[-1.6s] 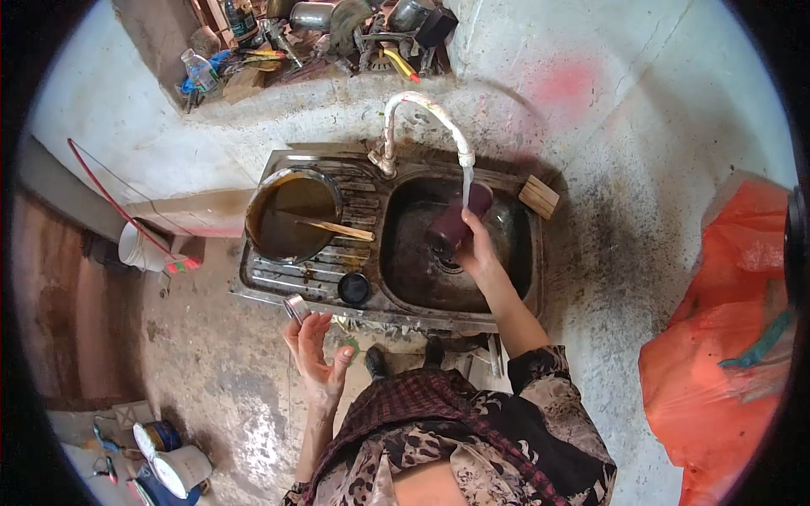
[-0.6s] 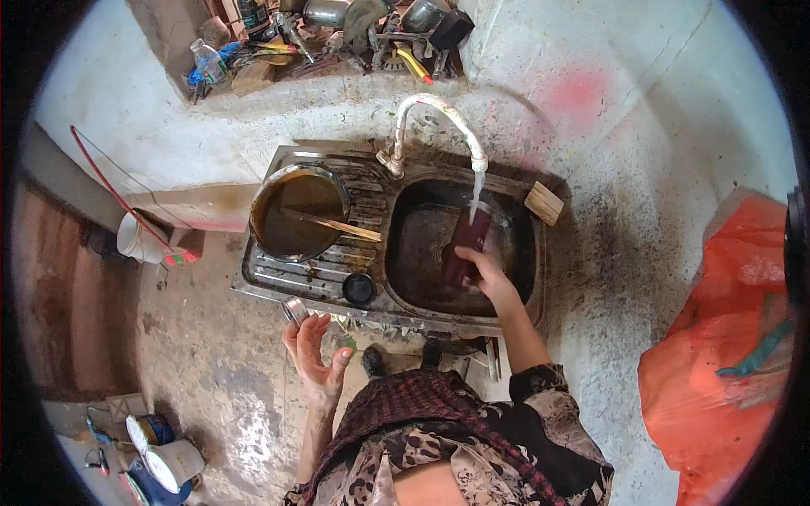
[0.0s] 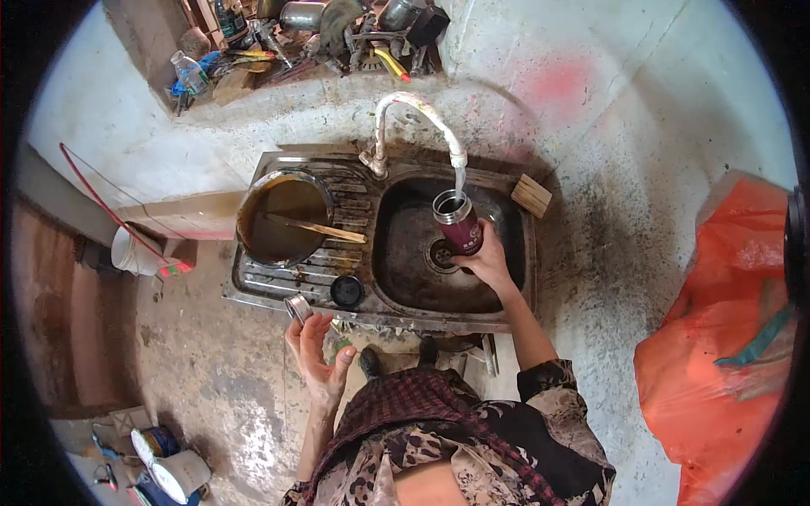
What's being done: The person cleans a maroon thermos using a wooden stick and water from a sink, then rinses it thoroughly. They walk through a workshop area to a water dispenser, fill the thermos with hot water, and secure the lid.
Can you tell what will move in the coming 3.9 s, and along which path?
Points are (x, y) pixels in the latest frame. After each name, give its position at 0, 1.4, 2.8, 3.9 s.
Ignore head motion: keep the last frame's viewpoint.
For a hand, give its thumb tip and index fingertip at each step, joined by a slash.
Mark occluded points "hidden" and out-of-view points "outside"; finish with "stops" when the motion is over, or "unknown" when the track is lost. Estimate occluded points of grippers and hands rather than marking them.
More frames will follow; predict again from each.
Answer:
maroon thermos: (459, 224) (494, 259) (394, 365) (250, 378)
metal tea strainer: (299, 307) (299, 313) (331, 319) (265, 343)
left hand: (355, 349)/(315, 312) (356, 352)/(318, 317) (399, 364)/(362, 333) (217, 396)/(225, 361)
right hand: (453, 258)/(478, 218) (517, 289)/(517, 243) (395, 378)/(376, 320) (400, 307)/(399, 298)

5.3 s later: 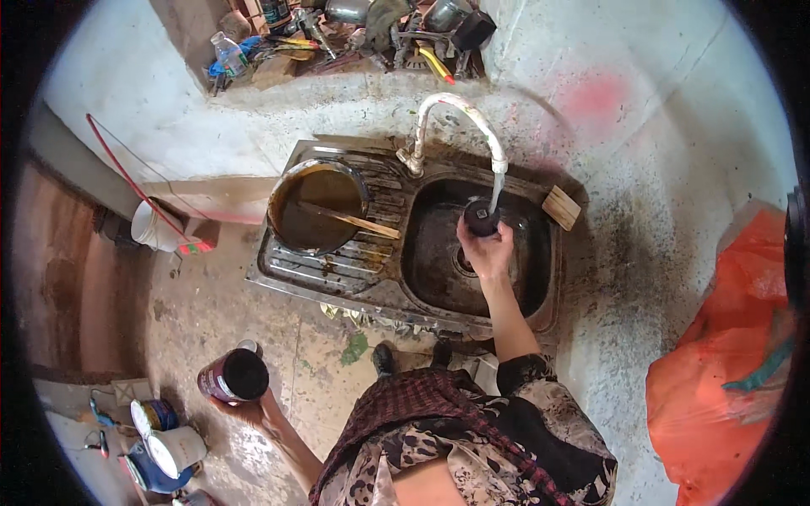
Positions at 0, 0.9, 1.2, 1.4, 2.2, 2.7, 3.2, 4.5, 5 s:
maroon thermos: (233, 377) (231, 405) (220, 417) (212, 405) (212, 428) (175, 395) (176, 373) (230, 397) (257, 383)
black thermos lid: (481, 218) (387, 143) (399, 145) (393, 151) (246, 217) (158, 350) (168, 344) (216, 400) (254, 397)
metal tea strainer: (249, 348) hidden hidden hidden (199, 393) (172, 358) (177, 336) (273, 374) (347, 349)
faucet handle: (404, 156) (409, 165) (421, 164) (416, 163) hidden hidden (391, 160) stops
left hand: (211, 398)/(216, 365) (219, 427)/(219, 406) (204, 436)/(210, 415) (197, 425)/(203, 411) (203, 452)/(195, 408) (169, 413)/(169, 372) (163, 387)/(178, 349) (201, 386)/(254, 379) (231, 363)/(280, 371)
right hand: (506, 219)/(484, 209) (384, 139)/(405, 137) (395, 140)/(426, 133) (392, 145)/(417, 133) (278, 187)/(269, 166) (187, 317)/(188, 330) (205, 322)/(203, 326) (272, 381)/(277, 367) (358, 332)/(345, 328)

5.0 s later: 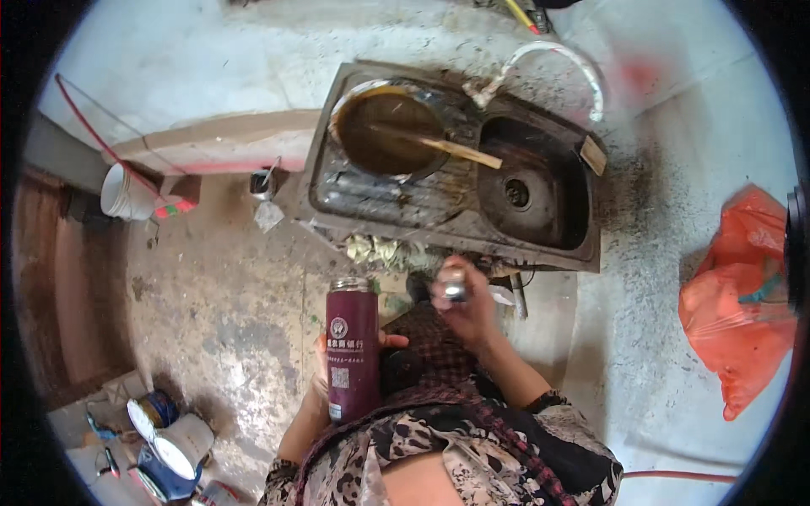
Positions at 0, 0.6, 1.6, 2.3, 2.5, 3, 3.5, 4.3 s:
metal tea strainer: (454, 286) hidden (535, 161) (529, 177) (533, 180) (540, 182) (551, 168) (543, 176)
right hand: (467, 265)/(450, 263) (470, 104)/(464, 79) (543, 159)/(538, 155) (530, 176)/(530, 166) (535, 178)/(534, 173) (540, 174)/(538, 173) (550, 167)/(547, 163) (546, 165)/(545, 163)

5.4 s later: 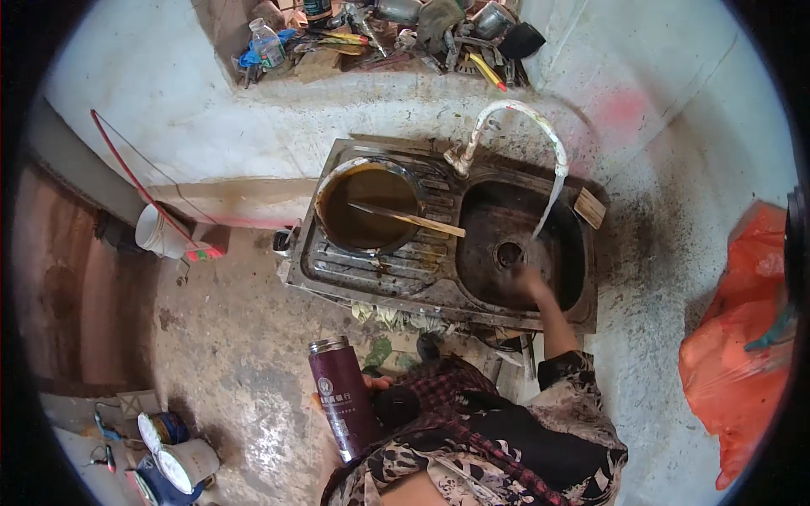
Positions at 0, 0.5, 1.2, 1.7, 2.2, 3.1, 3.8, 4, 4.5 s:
maroon thermos: hidden hidden hidden (330, 405) (266, 432) (173, 423) (109, 413) (88, 386) (71, 349)
black thermos lid: hidden hidden hidden (376, 403) (311, 427) (189, 296) (173, 297) (155, 291) (117, 277)
right hand: (514, 267)/(519, 260) (452, 190)/(462, 164) (438, 183)/(453, 157) (494, 204)/(500, 179) (326, 411)/(327, 399) (190, 291)/(198, 297) (170, 300)/(177, 290) (193, 289)/(199, 278) (115, 277)/(119, 273)

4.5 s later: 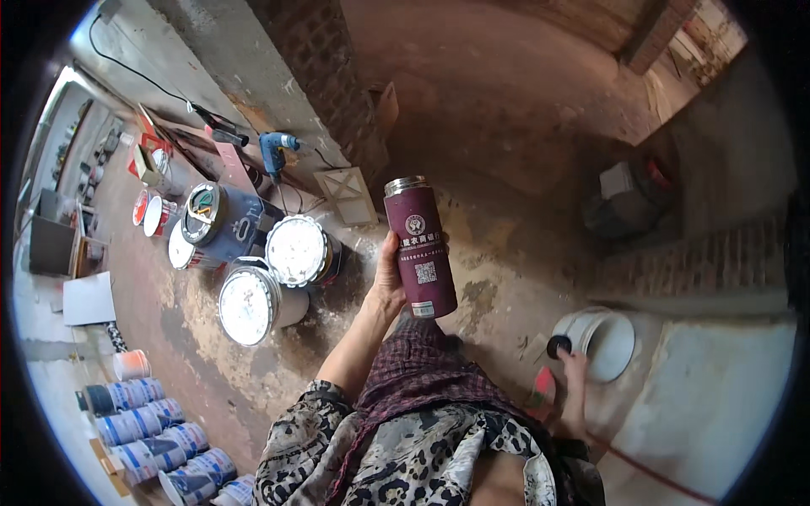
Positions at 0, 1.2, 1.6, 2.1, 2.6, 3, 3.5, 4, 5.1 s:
maroon thermos: (420, 248) (489, 38) (536, 10) (587, 8) (623, 15) (673, 49) (681, 57) (705, 74) (720, 86)
black thermos lid: (559, 347) (601, 109) (597, 133) (632, 92) (653, 100) (678, 110) (701, 121) (699, 128) (721, 137)
left hand: (385, 232)/(433, 226) (482, 27)/(489, 34) outside/(535, 8) outside/(586, 8) (618, 7)/(624, 14) (673, 43)/(674, 49) (680, 51)/(679, 56) (705, 67)/(704, 74) (719, 81)/(719, 85)
right hand: (560, 351)/(563, 360) (601, 108)/(607, 119) (598, 130)/(601, 142) (632, 90)/(633, 99) (652, 96)/(652, 104) (652, 110)/(651, 114) (702, 121)/(701, 123) (699, 126)/(699, 131) (722, 136)/(722, 138)

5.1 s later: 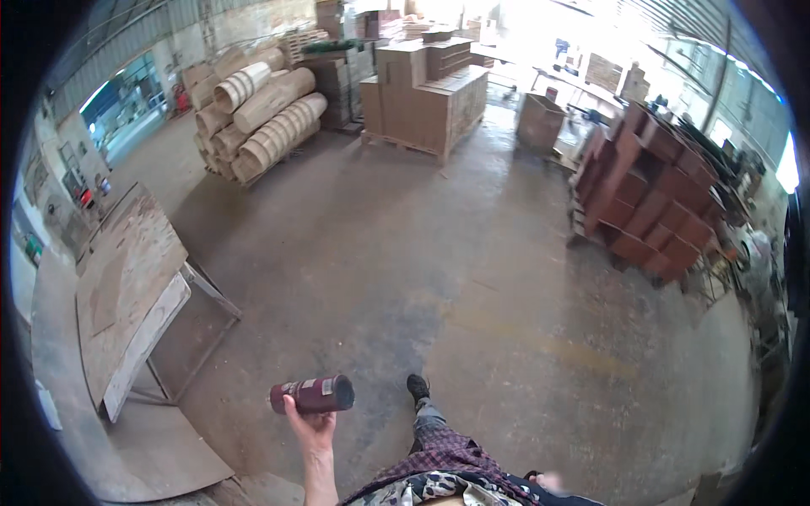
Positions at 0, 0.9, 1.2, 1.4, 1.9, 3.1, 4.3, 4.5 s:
maroon thermos: (311, 395) (246, 215) (229, 177) (208, 169) (182, 156) (152, 146) (135, 143) (128, 147)
black thermos lid: (533, 478) (344, 251) (311, 200) (296, 177) (274, 173) (201, 148) (171, 145) (168, 145)
left hand: (285, 396)/(302, 387) (232, 212)/(245, 216) (220, 174)/(230, 179) (202, 169)/(207, 173) (174, 157)/(180, 157) (147, 147)/(151, 148) (130, 145)/(134, 144) (124, 149)/(127, 148)
right hand: (536, 480)/(541, 484) (396, 248)/(406, 249) (355, 217)/(364, 217) (294, 175)/(303, 175) (272, 173)/(277, 172) (200, 148)/(205, 146) (179, 146)/(184, 145) (166, 146)/(169, 145)

